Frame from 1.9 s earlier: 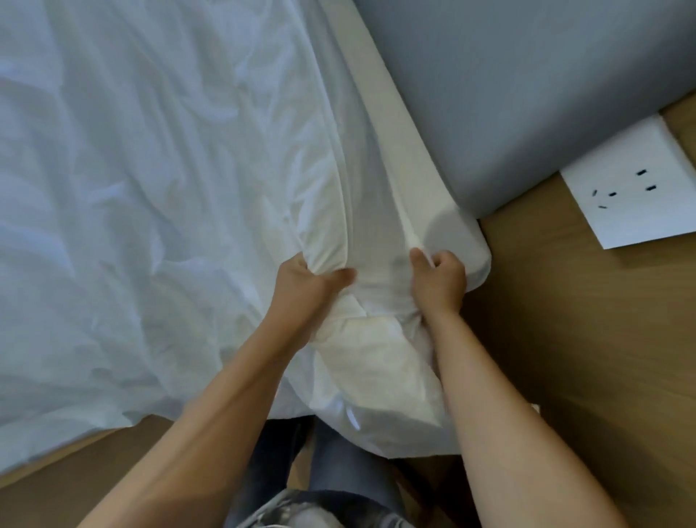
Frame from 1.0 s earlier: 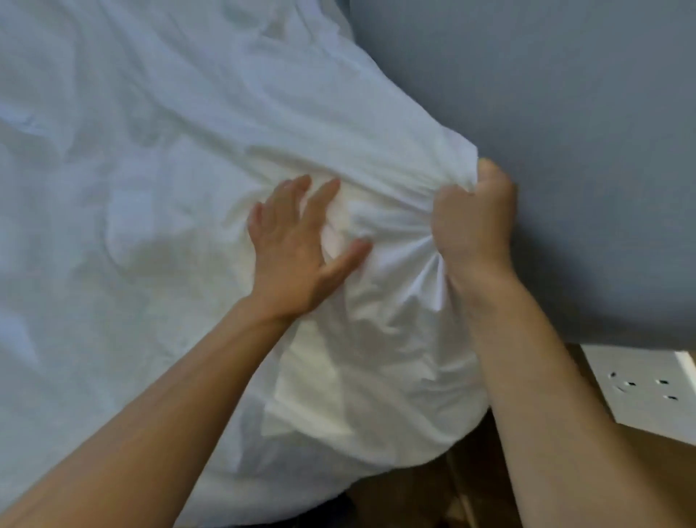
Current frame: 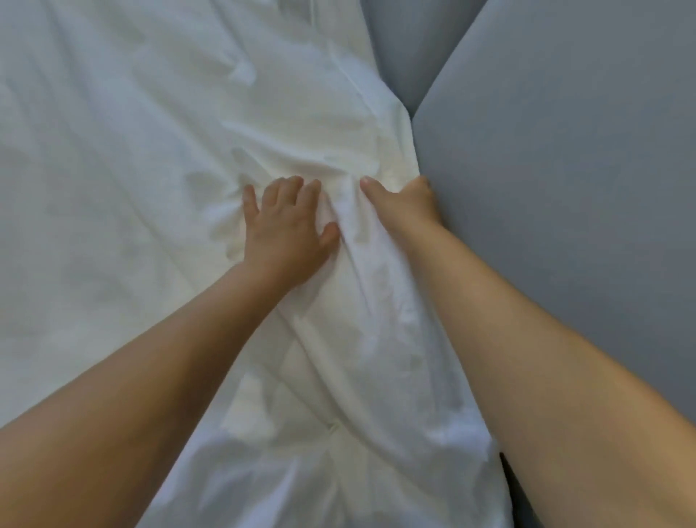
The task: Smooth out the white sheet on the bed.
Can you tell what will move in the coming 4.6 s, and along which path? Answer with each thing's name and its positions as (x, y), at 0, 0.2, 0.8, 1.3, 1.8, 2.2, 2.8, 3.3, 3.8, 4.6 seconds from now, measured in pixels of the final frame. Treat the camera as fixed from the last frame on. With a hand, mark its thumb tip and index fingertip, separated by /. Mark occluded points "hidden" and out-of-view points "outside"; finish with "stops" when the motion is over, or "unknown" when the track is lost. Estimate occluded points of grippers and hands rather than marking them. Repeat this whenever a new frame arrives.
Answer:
white bed sheet: (201, 234) (177, 212) (229, 152) (204, 144) (186, 193) (147, 263) (109, 332) outside outside outside
left hand: (332, 214)/(312, 173) (325, 217)/(303, 183) (353, 195)/(332, 159) (348, 201)/(328, 167) (252, 210)/(260, 202) (210, 291)/(206, 296) (200, 380)/(166, 333) outside outside outside
right hand: (362, 172)/(405, 182) (321, 181)/(339, 200) (389, 146)/(401, 153) (316, 115)/(349, 77) (324, 198)/(339, 162) (247, 348)/(265, 300) (223, 367)/(230, 363) (21, 481)/(48, 470) outside outside

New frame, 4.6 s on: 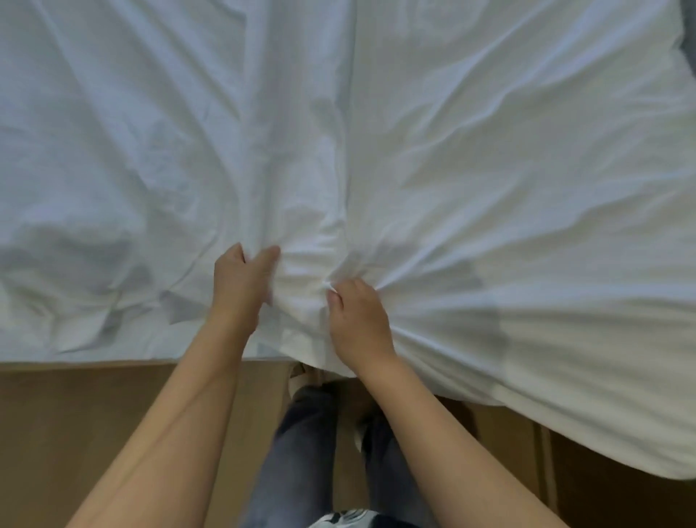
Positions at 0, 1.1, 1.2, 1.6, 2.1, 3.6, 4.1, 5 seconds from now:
white bed sheet: (343, 191) (79, 194) (101, 196) (161, 216) (239, 240) (314, 245) (439, 262) (509, 243)
left hand: (282, 246)/(277, 243) (5, 270)/(25, 297) (61, 279)/(70, 301) (142, 317)/(160, 314) (230, 345)/(226, 346) (325, 383)/(344, 360) (482, 409)/(526, 359) (620, 345)/(581, 347)
right hand: (334, 287)/(328, 291) (62, 272)/(83, 275) (83, 281)/(96, 283) (164, 323)/(170, 308) (301, 338)/(314, 331) (379, 370)/(371, 374) (537, 369)/(529, 371) (616, 390)/(609, 425)

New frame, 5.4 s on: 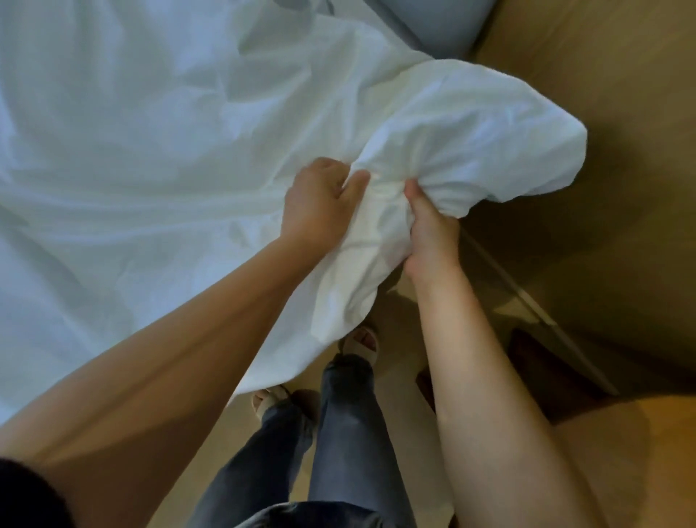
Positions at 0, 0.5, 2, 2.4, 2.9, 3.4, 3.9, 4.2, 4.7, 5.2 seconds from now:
white bed sheet: (223, 158) (190, 136) (137, 72) (133, 141) (122, 135) (109, 179) (48, 217) (30, 227) (64, 258) (11, 259)
left hand: (360, 165)/(346, 205) (367, 187)/(327, 202) (336, 65)/(307, 54) (266, 244)/(245, 262) (218, 146)/(211, 161) (183, 259)/(168, 280) (112, 253)/(111, 286) outside/(15, 144) (149, 339)/(138, 331) (110, 333)/(108, 343)
right hand: (402, 174)/(412, 178) (347, 240)/(364, 232) (310, 252)/(304, 257) (320, 240)/(326, 234) (212, 269)/(276, 254) (285, 207)/(316, 197) (213, 286)/(245, 277) (217, 292)/(233, 279) (184, 329)/(201, 329) (90, 368)/(119, 343)

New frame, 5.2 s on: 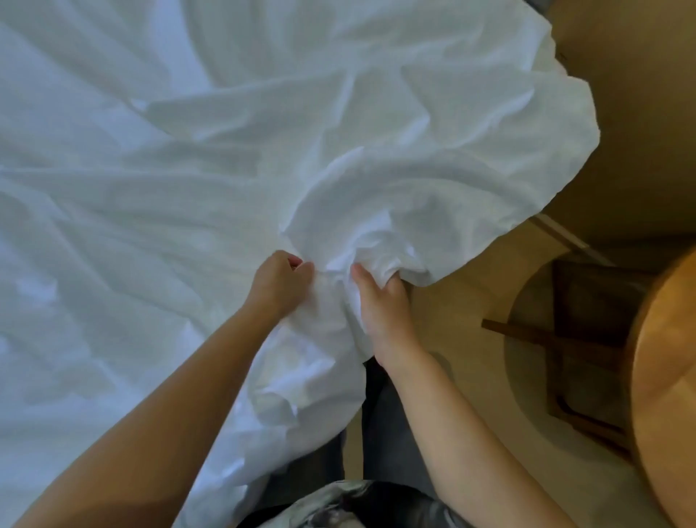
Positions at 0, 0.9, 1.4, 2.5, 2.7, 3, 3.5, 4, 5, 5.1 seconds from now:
white bed sheet: (245, 191) (213, 230) (215, 237) (179, 248) (171, 265) (147, 310) (95, 421) (22, 427) (27, 414) (43, 398)
left hand: (311, 262)/(305, 276) (292, 288)/(275, 314) (313, 318)/(304, 346) (258, 309)/(255, 327) (259, 338)/(278, 345) (246, 371)/(250, 343) (184, 477)/(181, 448) outside (143, 501)/(137, 446) (176, 499)/(156, 431)
right hand: (351, 264)/(354, 249) (348, 274)/(352, 269) (352, 331)/(346, 310) (280, 330)/(289, 324) (240, 342)/(284, 337) (244, 406)/(237, 404) (185, 507)/(201, 454) (177, 457)/(196, 462) (153, 472)/(201, 441) (150, 476)/(197, 439)

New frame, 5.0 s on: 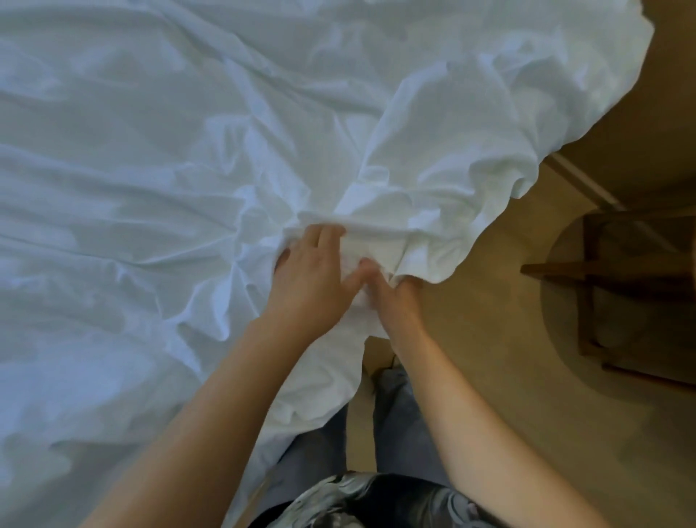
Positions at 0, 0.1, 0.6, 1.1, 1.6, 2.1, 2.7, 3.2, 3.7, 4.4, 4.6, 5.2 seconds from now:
white bed sheet: (261, 185) (259, 186) (278, 186) (261, 201) (250, 186) (254, 206) (217, 237) (188, 263) (156, 288) (71, 401) (30, 448) outside
left hand: (369, 256)/(344, 228) (364, 288)/(334, 242) (382, 298)/(392, 312) (327, 275)/(300, 253) (270, 169)/(268, 194) (318, 284)/(299, 282) (270, 334)/(265, 341) (124, 347)/(107, 364) (143, 334)/(129, 342) (155, 431)/(114, 428) (79, 451)/(95, 480) outside
right hand: (355, 254)/(375, 252) (351, 258)/(364, 257) (374, 305)/(361, 304) (363, 283)/(351, 283) (358, 265)/(363, 278) (362, 277)/(350, 266) (366, 296)/(367, 292) (355, 299)/(352, 294) (220, 331)/(232, 321) (204, 424)/(241, 383) (166, 451)/(163, 438) (16, 496)/(79, 419)

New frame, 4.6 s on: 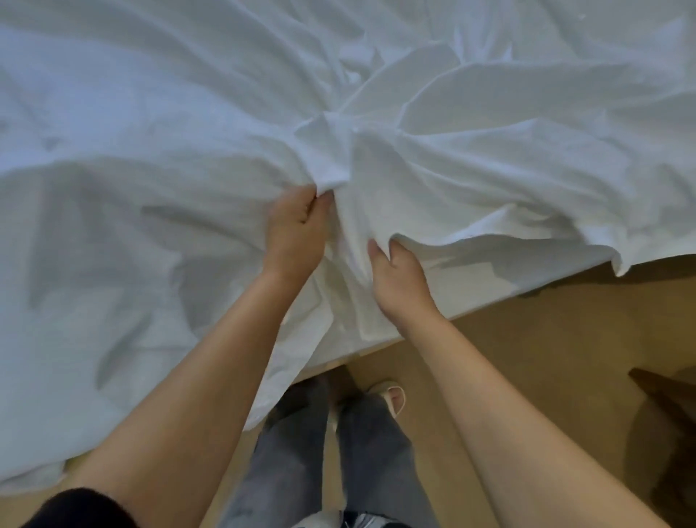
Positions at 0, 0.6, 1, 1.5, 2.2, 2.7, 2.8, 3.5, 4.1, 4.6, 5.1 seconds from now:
white bed sheet: (304, 163) (214, 103) (212, 62) (230, 68) (227, 54) (143, 36) (154, 42) (140, 50) (110, 74) (133, 144) (21, 157)
left hand: (325, 190)/(321, 219) (228, 136)/(211, 120) (184, 56)/(186, 69) (205, 128)/(175, 98) (105, 44)/(90, 68) outside outside (56, 110)/(30, 143) (58, 176)/(57, 196) (175, 288)/(108, 230) outside
right hand: (370, 236)/(360, 233) (288, 183)/(342, 166) (302, 208)/(327, 233) (263, 168)/(281, 179) (307, 190)/(323, 185) (272, 145)/(298, 181) (261, 137)/(295, 177) (275, 162)/(291, 168) (101, 118)/(203, 170) (227, 166)/(247, 155) outside/(54, 231)

